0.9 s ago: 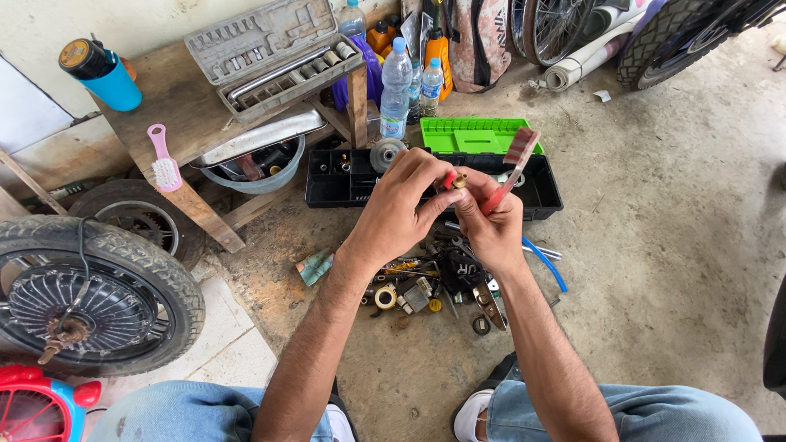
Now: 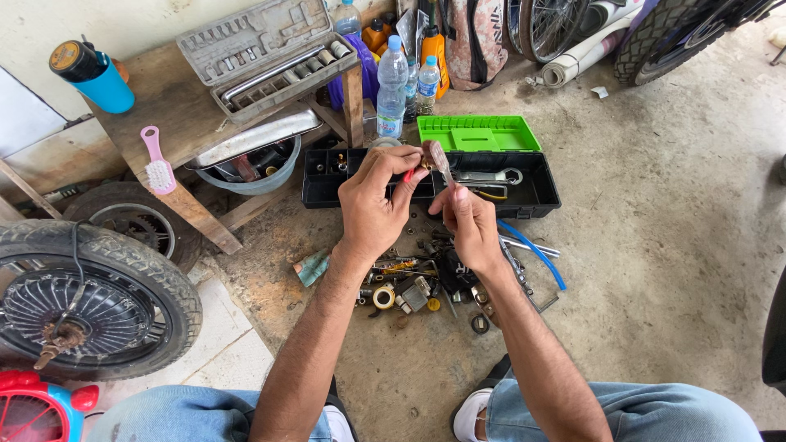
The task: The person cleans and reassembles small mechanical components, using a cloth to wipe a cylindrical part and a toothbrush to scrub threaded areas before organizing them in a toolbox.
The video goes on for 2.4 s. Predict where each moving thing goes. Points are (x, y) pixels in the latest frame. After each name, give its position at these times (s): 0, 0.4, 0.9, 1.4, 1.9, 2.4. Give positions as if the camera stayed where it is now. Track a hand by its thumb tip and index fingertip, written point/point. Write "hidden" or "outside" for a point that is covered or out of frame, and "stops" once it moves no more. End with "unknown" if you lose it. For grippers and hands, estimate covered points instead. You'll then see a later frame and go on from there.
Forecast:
red-handled toothbrush: (450, 182) (466, 178) (468, 176) (447, 189) (451, 183) (443, 183)
small brass valve with red lever: (420, 166) (422, 167) (413, 164) (406, 164) (393, 182) (391, 178)
left hand: (425, 170)/(412, 161) (423, 169)/(411, 165) (417, 171)/(406, 164) (408, 173)/(399, 158) (383, 151)/(407, 158) (373, 153)/(385, 172)
right hand: (463, 189)/(436, 210) (477, 188)/(454, 215) (475, 184)/(456, 212) (461, 193)/(463, 218) (464, 190)/(464, 214) (447, 191)/(447, 218)

